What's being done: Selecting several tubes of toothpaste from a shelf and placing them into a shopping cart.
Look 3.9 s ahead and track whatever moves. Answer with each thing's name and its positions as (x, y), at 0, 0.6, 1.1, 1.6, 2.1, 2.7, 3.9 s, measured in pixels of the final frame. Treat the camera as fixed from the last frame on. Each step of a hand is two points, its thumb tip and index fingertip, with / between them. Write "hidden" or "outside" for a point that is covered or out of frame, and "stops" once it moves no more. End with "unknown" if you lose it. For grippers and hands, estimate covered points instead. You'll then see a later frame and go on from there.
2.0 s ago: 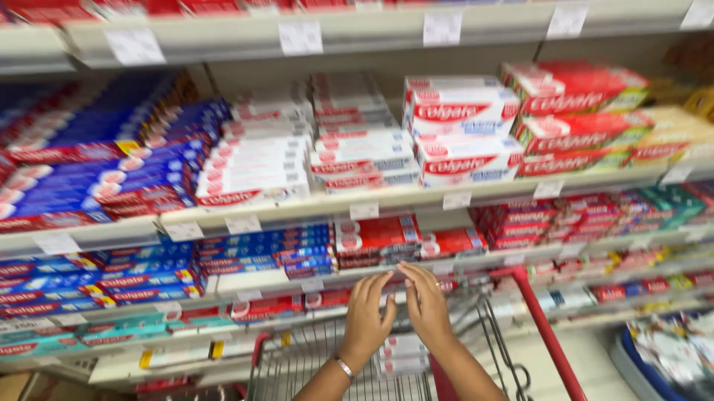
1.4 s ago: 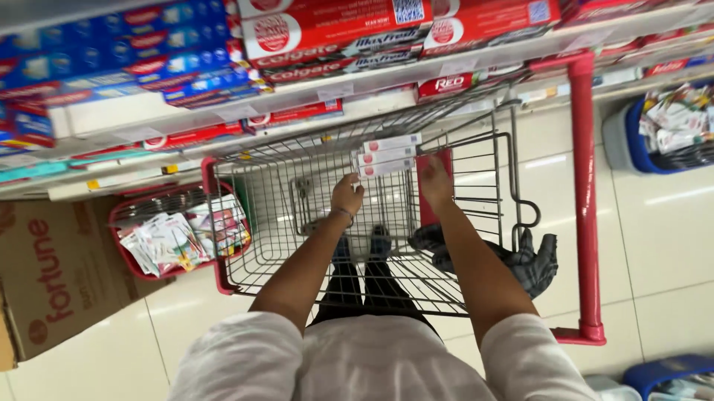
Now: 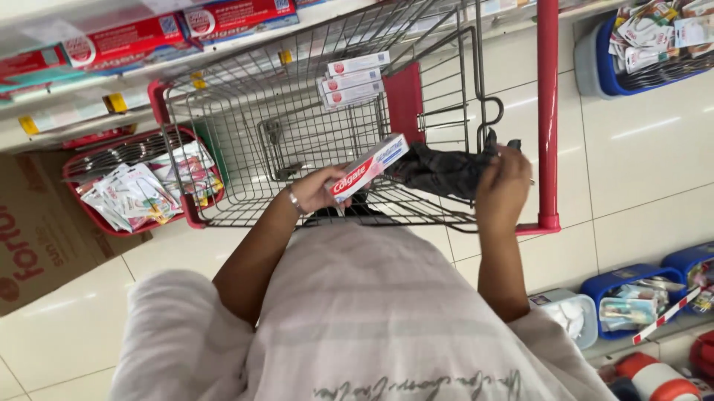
dark grey checked cloth: (448, 173) (446, 155) (384, 158) (390, 165) (343, 187) (393, 161) (370, 177)
Colgate Sensitive toothpaste box: (367, 168) (373, 157) (361, 144) (365, 155) (345, 140) (355, 164) (355, 154)
left hand: (345, 172)/(365, 169) (351, 153)/(375, 165) (336, 145)/(358, 157) (353, 156)/(366, 162) (333, 151)/(350, 147) (349, 169)/(364, 159) (343, 152)/(359, 147)
right hand: (489, 157)/(494, 147) (484, 143)/(473, 145) (363, 156)/(372, 136) (382, 150)/(383, 140) (349, 196)/(341, 186) (397, 127)/(400, 112) (367, 176)/(364, 164)

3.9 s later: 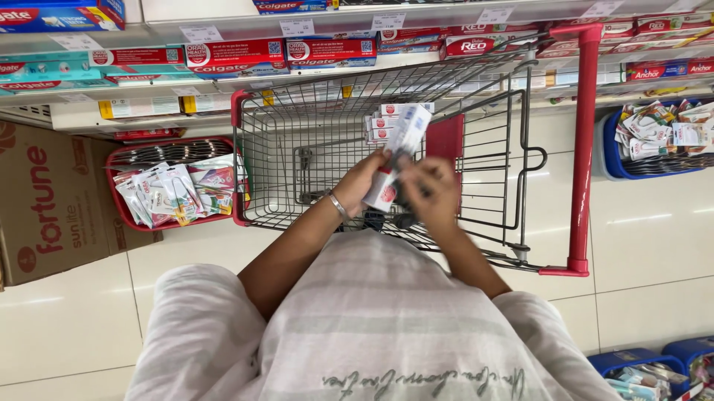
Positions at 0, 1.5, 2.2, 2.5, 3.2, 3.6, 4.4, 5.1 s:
dark grey checked cloth: (404, 184) (396, 181) (404, 187) (498, 191) (491, 213) (528, 184) stops
Colgate Sensitive toothpaste box: (398, 156) (385, 163) (386, 168) (446, 192) (488, 196) (470, 145) outside outside
left hand: (387, 154)/(400, 154) (369, 147)/(388, 167) (389, 151)/(398, 164) (456, 192)/(460, 173) (504, 201)/(496, 190) (459, 171)/(465, 131) outside outside
right hand: (405, 179)/(405, 166) (371, 200)/(366, 190) (400, 173)/(401, 158) (531, 168)/(538, 168) (522, 196)/(533, 177) (482, 151)/(507, 115) outside outside

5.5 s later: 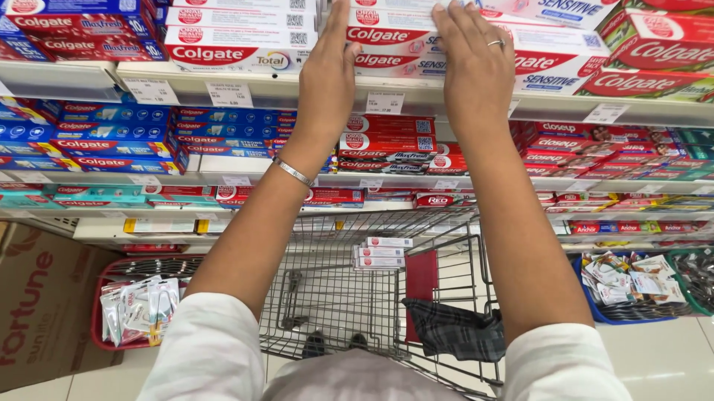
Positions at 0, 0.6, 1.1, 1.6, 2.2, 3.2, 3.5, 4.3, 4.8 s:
dark grey checked cloth: (457, 331) (457, 331) (457, 331) (457, 331) (457, 331) (510, 334) (420, 324) (389, 330) (410, 332)
Colgate Sensitive toothpaste box: hidden (393, 232) (390, 234) (393, 235) (393, 300) (434, 320) (421, 307) (397, 295) (395, 308)
left hand: (360, 44)/outside (382, 241)/(380, 226) (372, 229)/(361, 217) (381, 222)/(370, 224) (392, 290)/(396, 300) (426, 307)/(442, 324) (402, 300)/(412, 311) (383, 290)/(397, 296) (381, 290)/(397, 299)
right hand: (449, 42)/(441, 15) (415, 232)/(426, 218) (407, 226)/(424, 215) (410, 219)/(417, 220) (417, 290)/(430, 281) (499, 329)/(512, 317) (408, 346)/(407, 327) (385, 352)/(382, 328) (389, 350)/(387, 341)

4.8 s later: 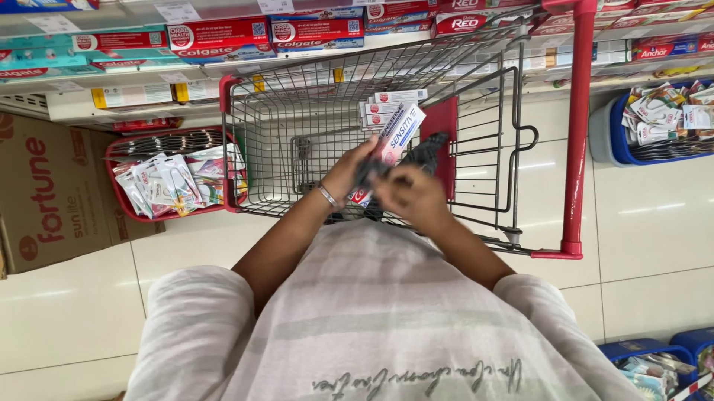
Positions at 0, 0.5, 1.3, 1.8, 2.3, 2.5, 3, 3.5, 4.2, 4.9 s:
dark grey checked cloth: (396, 165) (365, 186) (366, 175) (381, 169) (358, 182) (405, 146) (387, 121) (363, 153) (555, 182) (494, 218)
Colgate Sensitive toothpaste box: (386, 153) (375, 135) (366, 134) (369, 147) (365, 139) (372, 155) (366, 158) (369, 150) (490, 196) (498, 138)
left hand: (369, 135)/(390, 146) (359, 126)/(383, 136) (356, 128)/(372, 125) (355, 137)/(372, 152) (357, 132)/(369, 128) (364, 144)/(381, 144) (368, 140)/(383, 146) (360, 130)/(377, 143) (498, 187)/(505, 186) (476, 162)/(485, 119)
right hand: (379, 194)/(377, 184) (373, 198)/(369, 186) (371, 183)/(368, 171) (360, 195)/(353, 181) (364, 193)/(362, 184) (407, 121)/(406, 109) (387, 145)/(390, 118) (370, 179)/(370, 171) (540, 195)/(543, 184) (496, 158)/(515, 118)

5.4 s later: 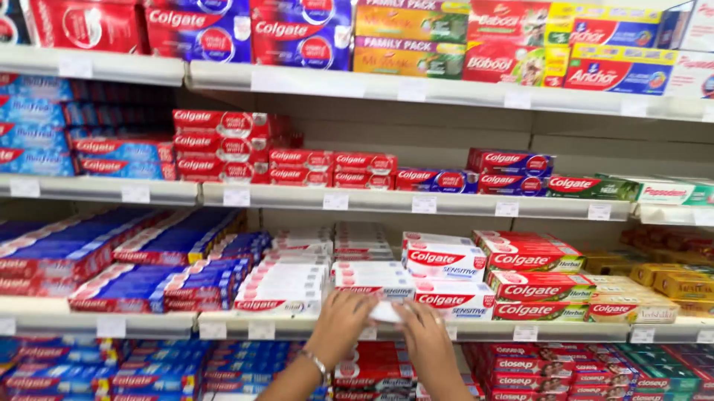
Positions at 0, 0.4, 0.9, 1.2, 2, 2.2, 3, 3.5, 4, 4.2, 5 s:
Colgate Sensitive toothpaste box: (386, 311) (378, 248) (367, 246) (366, 246) (370, 247) (369, 247) (368, 251) (362, 243) hidden hidden hidden
left hand: (374, 322)/(376, 300) (369, 260)/(372, 238) (372, 256)/(353, 225) (374, 237)/(351, 217) (379, 237)/(356, 224) (377, 236)/(355, 222) (374, 236)/(360, 221) (387, 311)/(388, 299) outside outside outside
right hand: (402, 330)/(396, 305) (395, 261)/(391, 244) (391, 256)/(382, 237) (387, 260)/(382, 240) (389, 260)/(384, 239) (389, 258)/(384, 237) (390, 255)/(384, 237) (402, 309)/(395, 283) outside outside outside

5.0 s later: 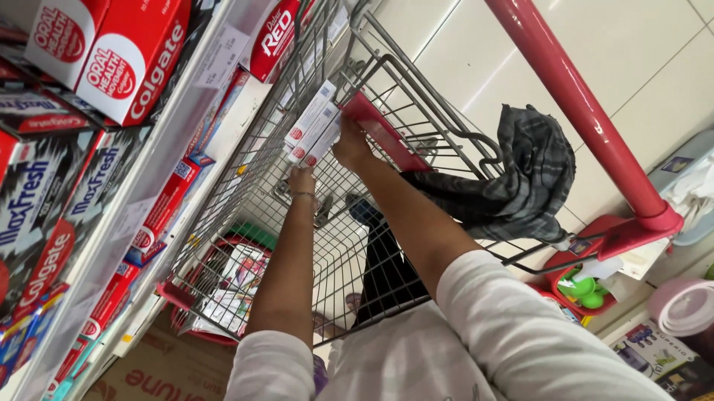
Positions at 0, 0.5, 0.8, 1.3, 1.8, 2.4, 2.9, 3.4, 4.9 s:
dark grey checked cloth: (519, 178) (519, 178) (519, 178) (486, 203) (481, 197) (392, 263) (408, 249) (401, 267) (436, 266)
Colgate Sensitive toothpaste box: (324, 143) (324, 139) (328, 167) (382, 214) (425, 247) (428, 235) (427, 254) (409, 240) (413, 242)
left hand: (310, 168)/(295, 164) (310, 163)/(309, 158) (324, 187)/(328, 187) (356, 240)/(376, 226) (398, 256)/(424, 262) (390, 252)/(409, 241) (390, 261)/(407, 272) (395, 270)/(398, 225) (383, 250)/(414, 236)
right hand: (337, 145)/(346, 111) (343, 158)/(343, 123) (342, 181)/(339, 164) (527, 237)/(547, 216) (532, 202)/(524, 199) (415, 347)/(402, 330) (423, 327)/(417, 323) (416, 320)/(410, 311) (414, 337)/(414, 331)

